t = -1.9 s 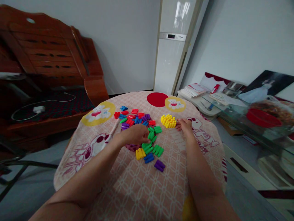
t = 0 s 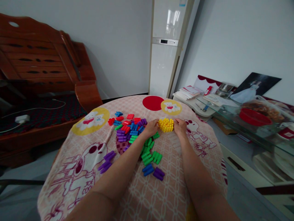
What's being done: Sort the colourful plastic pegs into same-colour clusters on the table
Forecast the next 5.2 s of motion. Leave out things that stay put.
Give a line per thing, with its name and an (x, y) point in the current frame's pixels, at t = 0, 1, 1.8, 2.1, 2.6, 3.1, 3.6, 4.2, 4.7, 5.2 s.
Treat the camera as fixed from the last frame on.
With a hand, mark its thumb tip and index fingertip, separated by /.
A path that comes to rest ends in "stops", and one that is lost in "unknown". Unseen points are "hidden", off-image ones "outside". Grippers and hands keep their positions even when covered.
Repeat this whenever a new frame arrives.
blue plastic peg: hidden hidden (161, 121) (183, 119) (185, 122) (184, 123) (185, 124) hidden hidden hidden
blue plastic peg: hidden hidden hidden hidden hidden (138, 134) (152, 123) (183, 121) (184, 123) hidden
left hand: (156, 126)/(161, 122) (135, 125)/(135, 123) (159, 121)/(157, 121) (145, 118)/(145, 115) (131, 126)/(133, 125) (135, 137)/(136, 134) (153, 121)/(152, 121) (149, 118)/(147, 118) (142, 118)/(140, 117) (139, 138)/(141, 133)
right hand: (175, 120)/(172, 122) (179, 121)/(177, 120) (156, 123)/(156, 119) (181, 120)/(181, 118) (187, 124)/(186, 124) (187, 122)/(188, 122) (154, 127)/(154, 121) (185, 120)/(184, 120) (186, 123)/(186, 124) (180, 120)/(180, 122)

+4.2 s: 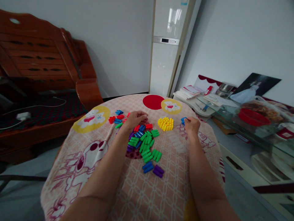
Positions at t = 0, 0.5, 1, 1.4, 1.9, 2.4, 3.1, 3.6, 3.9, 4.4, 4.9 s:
blue plastic peg: (139, 134) (139, 134) (141, 133) (151, 126) (160, 120) (182, 121) (182, 124) hidden hidden hidden hidden
blue plastic peg: (119, 112) (119, 112) (119, 112) (119, 112) (119, 112) (119, 112) (119, 112) (119, 112) (121, 112) (137, 113) (154, 124)
red plastic peg: (112, 120) (112, 120) (112, 120) (112, 120) (112, 120) (112, 120) (107, 119) (104, 119) (101, 118) stops
left hand: (149, 116)/(147, 116) (142, 117)/(140, 115) (139, 136)/(141, 131) (150, 123)/(151, 122) (159, 121)/(162, 118) (156, 119)/(157, 117) (117, 116)/(118, 113) (118, 118)/(119, 116) (119, 109)/(118, 104) (136, 110)/(139, 114) (156, 129)/(156, 118)
right hand: (185, 119)/(184, 119) (185, 122)/(185, 123) (180, 119)/(180, 121) (160, 123)/(160, 122) (165, 122)/(163, 122) (184, 120)/(184, 121) (185, 119)/(184, 121) (182, 119)/(181, 121) (182, 119)/(181, 121) (176, 118)/(175, 121) (156, 124)/(154, 121)

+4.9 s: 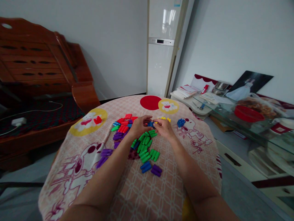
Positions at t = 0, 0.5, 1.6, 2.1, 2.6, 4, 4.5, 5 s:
blue plastic peg: (150, 124) (153, 123) (177, 120) (175, 123) hidden hidden hidden hidden
blue plastic peg: (116, 124) (116, 124) (116, 124) (116, 124) (116, 124) (177, 122) stops
left hand: (153, 129)/(153, 118) (156, 129)/(158, 118) (153, 124)/(157, 118) (130, 123)/(132, 121) (117, 125)/(119, 122) (150, 123)/(152, 121) (152, 125)/(154, 123) (152, 124)/(153, 123)
right hand: (153, 124)/(151, 122) (155, 125)/(156, 123) (177, 121)/(179, 121) (176, 118)/(178, 121) (173, 119)/(173, 122) (180, 120)/(179, 120) (179, 127)/(177, 124) (179, 125)/(177, 124)

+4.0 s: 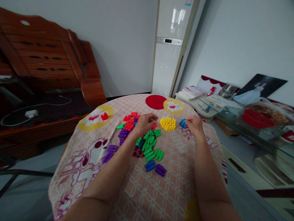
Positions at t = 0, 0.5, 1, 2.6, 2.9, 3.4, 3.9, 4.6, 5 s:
blue plastic peg: hidden hidden hidden (156, 122) (164, 124) (188, 124) (185, 124) hidden hidden
left hand: (156, 122)/(158, 120) (158, 124)/(160, 122) (157, 124)/(159, 123) (154, 124)/(155, 122) (163, 127)/(163, 124) (159, 124)/(159, 122) (158, 124)/(159, 122) (156, 124)/(156, 123) (155, 124)/(156, 124)
right hand: (185, 121)/(184, 121) (184, 128)/(182, 125) (184, 126)/(182, 125) (176, 119)/(174, 118) (166, 126)/(166, 126) (190, 128)/(189, 128) (184, 126)/(185, 129) (179, 130)/(179, 128) (178, 128)/(179, 128)

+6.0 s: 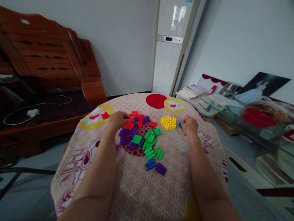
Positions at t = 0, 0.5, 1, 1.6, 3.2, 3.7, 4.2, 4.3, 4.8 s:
blue plastic peg: (142, 142) (142, 142) (142, 142) (142, 142) (142, 142) (143, 138) (144, 133) (151, 130) (188, 129)
left hand: (128, 121)/(129, 120) (134, 124)/(136, 121) (137, 125)/(138, 122) (132, 122)/(133, 121) (143, 112)/(142, 112) (139, 111)/(138, 110) stops
right hand: (184, 121)/(182, 121) (177, 120)/(176, 120) (163, 125)/(162, 126) (164, 123)/(164, 125) (190, 122)/(189, 123) (139, 144)/(145, 142) (142, 137)/(144, 137) (152, 130)/(154, 130) (189, 127)/(190, 128)

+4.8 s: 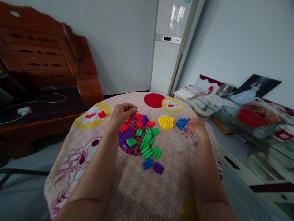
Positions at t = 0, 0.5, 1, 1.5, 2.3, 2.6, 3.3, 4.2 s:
left hand: (137, 110)/(136, 109) (138, 110)/(136, 110) (138, 110)/(137, 110) (139, 111)/(138, 111) (140, 111)/(139, 112) (141, 111)/(139, 112) (134, 109)/(133, 109) (130, 106)/(129, 107)
right hand: (186, 127)/(187, 128) (183, 130)/(184, 129) (182, 130)/(184, 131) (192, 131)/(191, 131) (190, 128)/(188, 127) (189, 128)/(188, 127) (166, 132)/(165, 135) (155, 147)/(156, 146)

